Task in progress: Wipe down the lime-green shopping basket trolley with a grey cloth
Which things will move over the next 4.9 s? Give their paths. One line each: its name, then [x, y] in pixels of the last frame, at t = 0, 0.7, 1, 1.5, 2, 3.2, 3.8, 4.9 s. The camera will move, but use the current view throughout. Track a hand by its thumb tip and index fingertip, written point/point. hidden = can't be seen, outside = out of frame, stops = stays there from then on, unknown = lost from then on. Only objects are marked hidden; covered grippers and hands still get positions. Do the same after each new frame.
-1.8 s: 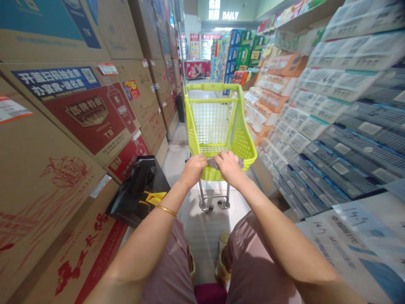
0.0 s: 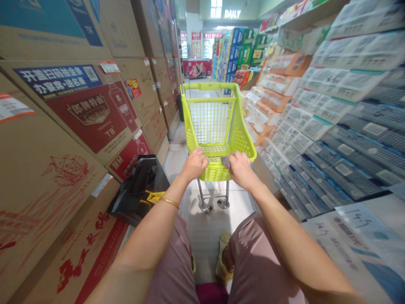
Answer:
grey cloth: [226, 161] [222, 161] [222, 160] [214, 161] [230, 159] [218, 162] [225, 161] [226, 160]
right hand: [229, 166]/[225, 159] [228, 165]/[220, 157] [227, 166]/[220, 157] [219, 166]/[212, 158] [232, 164]/[227, 157] [223, 167]/[214, 158] [229, 165]/[220, 157] [229, 165]/[221, 157]

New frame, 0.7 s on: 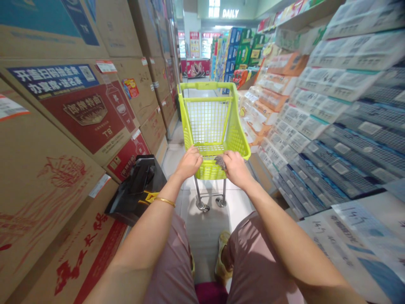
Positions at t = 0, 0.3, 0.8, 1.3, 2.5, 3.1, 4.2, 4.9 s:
grey cloth: [220, 160] [221, 160] [212, 161] [228, 158] [216, 161] [223, 161] [224, 160] [206, 162]
right hand: [226, 165]/[218, 157] [225, 165]/[218, 157] [217, 166]/[210, 157] [230, 164]/[225, 156] [221, 166]/[212, 157] [227, 165]/[218, 157] [227, 164]/[219, 157] [212, 167]/[202, 156]

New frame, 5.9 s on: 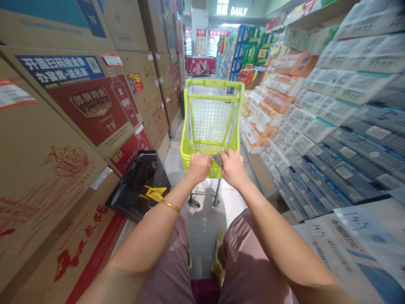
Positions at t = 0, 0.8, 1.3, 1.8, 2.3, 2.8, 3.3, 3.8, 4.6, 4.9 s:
lime-green shopping trolley: [211, 133] [212, 132] [213, 132] [214, 132] [215, 133] [215, 132] [214, 132] [220, 132] [231, 134] [233, 133]
grey cloth: [218, 160] [226, 158] [210, 160] [221, 160] [214, 159] [210, 160] [220, 160] [211, 159] [232, 153] [216, 160]
left hand: [210, 159]/[209, 163] [209, 155]/[207, 162] [204, 157]/[203, 162] [207, 155]/[204, 162] [207, 155]/[205, 162] [206, 158]/[206, 162] [202, 153]/[199, 159] [206, 157]/[207, 161] [215, 157]/[210, 164] [212, 161]/[215, 163]
right hand: [223, 165]/[217, 156] [231, 164]/[222, 155] [216, 164]/[207, 154] [227, 164]/[218, 154] [222, 163]/[212, 153] [217, 164]/[209, 154] [226, 164]/[216, 156] [216, 165]/[209, 155] [234, 153]/[229, 147] [221, 165]/[215, 154]

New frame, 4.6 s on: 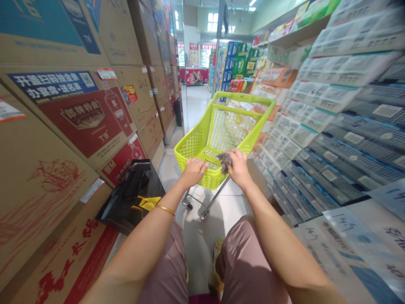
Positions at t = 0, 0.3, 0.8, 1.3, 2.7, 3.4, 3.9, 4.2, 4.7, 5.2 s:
grey cloth: [225, 160] [209, 168] [227, 157] [207, 171] [222, 158] [211, 167] [211, 164] [210, 164] [204, 164] [209, 165]
left hand: [208, 165]/[204, 172] [205, 169]/[208, 171] [208, 165]/[205, 173] [203, 163]/[203, 170] [207, 162]/[205, 170] [205, 161]/[204, 169] [205, 161]/[204, 168] [204, 159]/[203, 167] [201, 155]/[200, 163] [197, 172]/[197, 168]
right hand: [226, 161]/[221, 155] [214, 173]/[208, 162] [229, 157]/[225, 151] [211, 175]/[203, 166] [225, 159]/[221, 151] [213, 169]/[208, 161] [213, 166]/[210, 159] [214, 166]/[209, 158] [209, 168]/[202, 158] [210, 171]/[211, 164]

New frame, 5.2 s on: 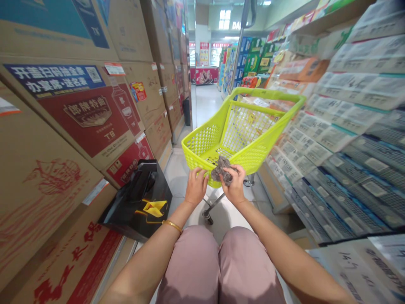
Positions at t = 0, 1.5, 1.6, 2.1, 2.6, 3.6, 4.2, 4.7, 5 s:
grey cloth: [221, 170] [220, 179] [220, 175] [217, 176] [221, 176] [219, 176] [215, 179] [211, 183] [213, 183]
left hand: [207, 177]/[206, 172] [212, 172]/[211, 177] [212, 172]/[211, 177] [211, 171]/[211, 175] [213, 173]/[212, 176] [213, 169]/[211, 175] [209, 169]/[207, 174] [206, 171]/[205, 174] [203, 179]/[204, 177]
right hand: [222, 177]/[223, 169] [224, 180]/[219, 175] [222, 176]/[219, 170] [222, 181]/[217, 177] [223, 176]/[220, 172] [225, 178]/[219, 174] [220, 181]/[214, 176] [219, 189]/[211, 183] [218, 189]/[214, 182]

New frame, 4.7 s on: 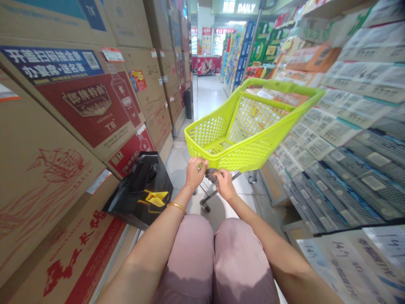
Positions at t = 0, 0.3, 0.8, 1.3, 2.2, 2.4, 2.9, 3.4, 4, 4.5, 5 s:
grey cloth: [211, 175] [214, 175] [212, 165] [211, 177] [211, 176] [212, 168] [210, 177] [211, 168] [217, 166] [220, 156] [208, 159]
left hand: [207, 162]/[206, 166] [204, 171]/[205, 169] [207, 169]/[208, 172] [207, 167]/[209, 171] [206, 168]/[208, 172] [206, 169]/[208, 172] [206, 168]/[208, 172] [205, 169]/[207, 174] [205, 157]/[205, 154] [212, 152]/[211, 161] [206, 150]/[201, 161]
right hand: [220, 181]/[212, 175] [219, 181]/[214, 174] [215, 169]/[212, 163] [219, 184]/[211, 177] [220, 182]/[212, 175] [218, 172]/[212, 167] [218, 184]/[211, 177] [217, 171]/[212, 165] [221, 169]/[218, 162] [225, 160]/[220, 151] [215, 164]/[206, 150]

